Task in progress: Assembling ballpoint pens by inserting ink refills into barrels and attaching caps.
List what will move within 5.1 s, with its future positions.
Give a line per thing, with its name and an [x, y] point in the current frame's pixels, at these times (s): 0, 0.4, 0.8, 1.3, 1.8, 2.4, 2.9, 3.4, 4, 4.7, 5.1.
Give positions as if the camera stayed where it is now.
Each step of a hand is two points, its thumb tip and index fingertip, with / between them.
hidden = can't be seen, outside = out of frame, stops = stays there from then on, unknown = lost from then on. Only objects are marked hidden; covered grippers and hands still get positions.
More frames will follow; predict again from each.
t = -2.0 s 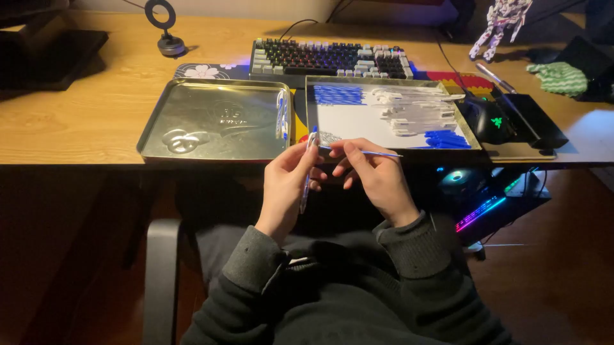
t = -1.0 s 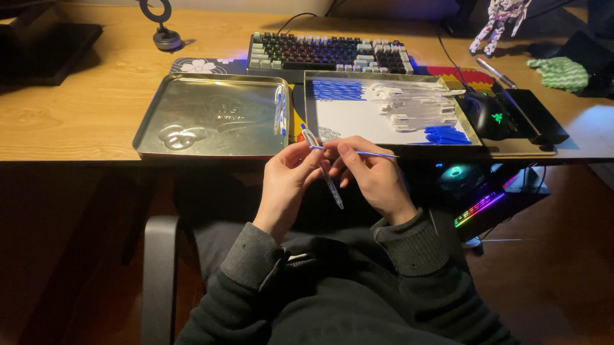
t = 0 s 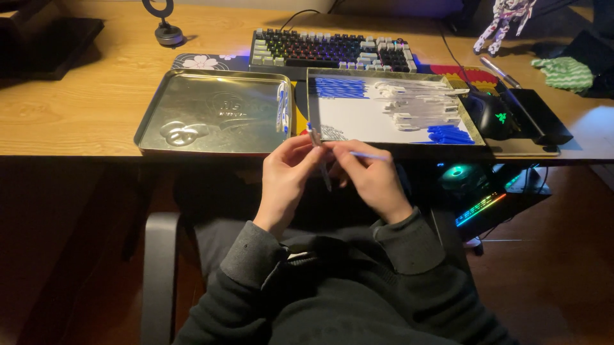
thin blue ink refill: [355, 154] [362, 146] [365, 143] [349, 136] [372, 132] [384, 124] [467, 110] [459, 125] [470, 119] [490, 108] [423, 120]
clear pen barrel with white clip: [320, 160] [324, 164] [320, 167] [331, 162] [334, 166] [346, 165] [344, 166] [343, 165] [343, 164] [327, 178] [325, 176]
blue pen push-button cap: [310, 126] [311, 128] [312, 126] [337, 151] [345, 154] [356, 151] [438, 125] [445, 134] [444, 132] hidden hidden
left hand: [329, 148]/[322, 135] [331, 150]/[324, 138] [330, 151]/[323, 139] [340, 171]/[330, 158] [342, 177]/[334, 165] [348, 175]/[347, 165] [343, 175]/[345, 172] [343, 174]/[346, 170] [343, 172]/[346, 170] [335, 165]/[339, 162] [327, 161]/[321, 136]
right hand: [335, 148]/[326, 148] [343, 144]/[330, 146] [350, 139]/[336, 144] [341, 144]/[329, 146] [348, 139]/[345, 138] [362, 136]/[359, 136] [437, 112]/[440, 110] [448, 135]/[448, 129] [450, 137]/[445, 134] [477, 100]/[455, 116] [399, 126]/[381, 131]

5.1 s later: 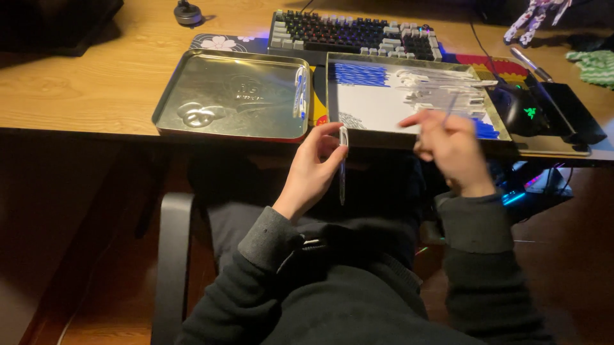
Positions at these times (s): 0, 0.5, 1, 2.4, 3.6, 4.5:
thin blue ink refill: [449, 111] [382, 144] [442, 111] [513, 47] [480, 87] [478, 85]
clear pen barrel with white clip: [342, 165] [346, 148] [388, 127] [445, 54] [467, 89] [464, 92]
thin blue ink refill: hidden [346, 148] [383, 129] [386, 136] [380, 129] [380, 127]
small metal pen spring: hidden hidden hidden [402, 113] [394, 103] [394, 101]
left hand: [345, 149]/[340, 124] [327, 130]/[324, 114] [352, 149]/[352, 146] [368, 171]/[368, 172] [363, 167]/[365, 169] [362, 166]/[364, 169]
right hand: [423, 116]/[404, 120] [362, 169]/[356, 159] [395, 118]/[392, 114] [453, 46]/[439, 43] [469, 100]/[469, 93] [468, 97]/[467, 96]

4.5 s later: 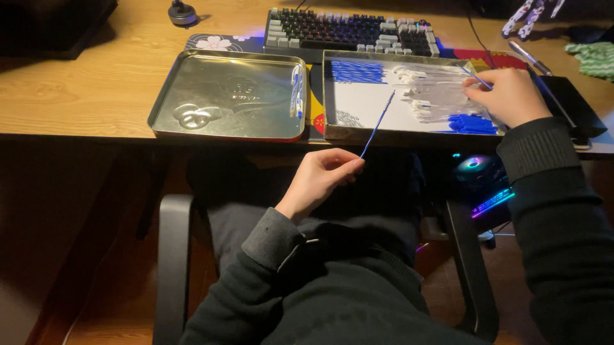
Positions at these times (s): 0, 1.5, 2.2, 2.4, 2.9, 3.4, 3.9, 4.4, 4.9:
thin blue ink refill: [477, 79] [453, 103] [425, 111] [399, 124] [420, 111] [367, 105] [359, 113] [356, 120] [358, 119]
thin blue ink refill: [378, 124] [381, 127] [377, 143] [365, 155] [367, 156] [367, 155] [363, 153] stops
small metal pen spring: [391, 97] [395, 100] [390, 120] hidden hidden hidden hidden hidden hidden
left hand: [361, 164]/[363, 167] [364, 167]/[364, 165] [363, 173]/[363, 170] [366, 173]/[368, 167] [365, 177]/[366, 171] [365, 175]/[365, 170] [361, 172]/[361, 166] [361, 171]/[361, 166] [359, 167]/[359, 164]
right hand: [467, 92]/[466, 90] [423, 101]/[414, 99] [393, 111]/[383, 115] [371, 128]/[366, 132] [389, 116]/[391, 114] [361, 118]/[357, 110] [355, 125]/[349, 121] [350, 127]/[347, 126] [352, 127]/[348, 128]

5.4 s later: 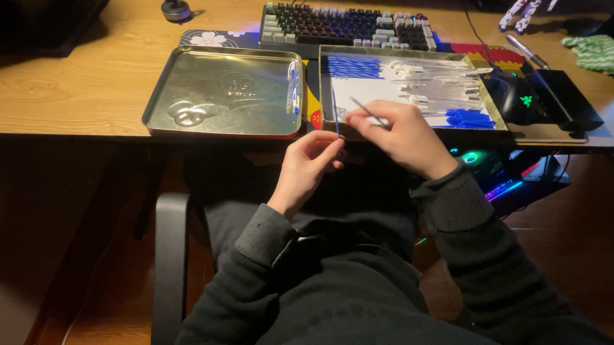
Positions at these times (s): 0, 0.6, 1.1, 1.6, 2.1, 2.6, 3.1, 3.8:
thin blue ink refill: [368, 112] [356, 104] [351, 82] [342, 72] [341, 69] [347, 63] [405, 120] [412, 120]
thin blue ink refill: [337, 121] [341, 112] [350, 92] [346, 79] [343, 77] [347, 77] hidden hidden
right hand: [356, 124]/[350, 120] [337, 121]/[336, 112] [351, 95]/[354, 99] [345, 81]/[350, 85] [350, 76]/[352, 78] [348, 72]/[355, 65] [420, 79]/[389, 92] [418, 104]/[392, 111]

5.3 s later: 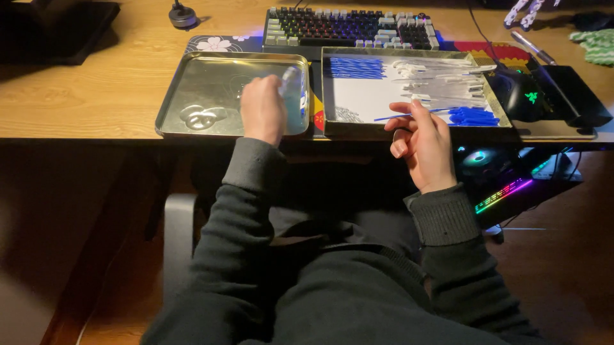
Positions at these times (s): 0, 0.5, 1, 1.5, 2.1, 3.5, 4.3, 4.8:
thin blue ink refill: [413, 114] [411, 113] [387, 123] [384, 124] [374, 134] [378, 121] [377, 112] [379, 114]
clear pen barrel with white clip: [286, 84] [365, 118] [347, 138] [334, 123] [327, 144] [338, 138] [339, 152] [341, 146]
blue pen push-button cap: [294, 69] [397, 100] [367, 126] [348, 107] [326, 101] [329, 109] [351, 122] [351, 131]
left hand: [278, 94]/[280, 89] [338, 139]/[350, 122] [353, 143]/[353, 139] [335, 120]/[342, 131] [332, 128]/[331, 121] [344, 135]/[337, 124] [350, 152]/[343, 143] [345, 158]/[341, 147]
right hand: [414, 101]/[392, 105] [405, 101]/[386, 105] [374, 116]/[360, 120] [376, 114]/[358, 117] [357, 128]/[348, 122] [364, 120]/[350, 120] [351, 129]/[352, 124] [347, 133]/[350, 125]

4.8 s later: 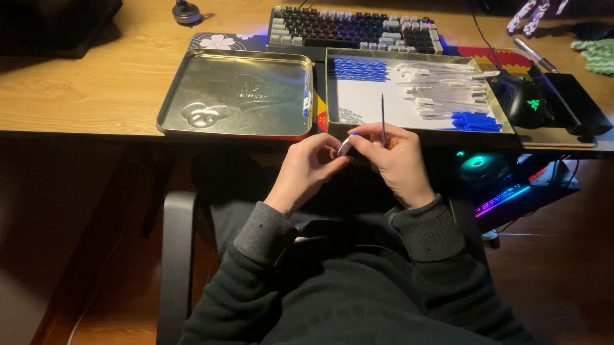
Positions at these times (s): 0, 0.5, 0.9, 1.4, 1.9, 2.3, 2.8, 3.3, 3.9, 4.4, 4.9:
thin blue ink refill: [383, 121] [415, 112] [500, 93] [517, 115] [511, 115] [512, 115] [555, 96] [509, 106] [455, 117] [441, 120] [482, 115]
clear pen barrel with white clip: [343, 150] [353, 155] [351, 163] [353, 164] [352, 163] [351, 163] [340, 167] [343, 160] [379, 126] [380, 120] [410, 114]
blue pen push-button cap: [355, 136] [367, 136] [468, 107] [486, 120] [478, 125] [478, 123] hidden hidden hidden hidden hidden
thin blue ink refill: hidden hidden hidden hidden hidden hidden hidden [343, 160] [373, 128] [374, 126] [377, 148]
left hand: [347, 163]/[344, 152] [352, 168]/[354, 160] [350, 172]/[350, 175] [352, 175]/[354, 177] [350, 174]/[352, 176] [351, 173]/[351, 175] [341, 172]/[346, 142] [337, 138]/[335, 114] [344, 136]/[341, 129] [352, 154]/[347, 147] [358, 183]/[361, 171]
right hand: [351, 139]/[354, 130] [378, 119]/[378, 115] [471, 99]/[472, 95] [490, 118]/[493, 111] [482, 128]/[480, 127] [482, 128]/[482, 127] [534, 95]/[501, 106] [369, 150]/[364, 168] [398, 119]/[393, 111] [385, 114]/[379, 110] [419, 100]/[413, 95]

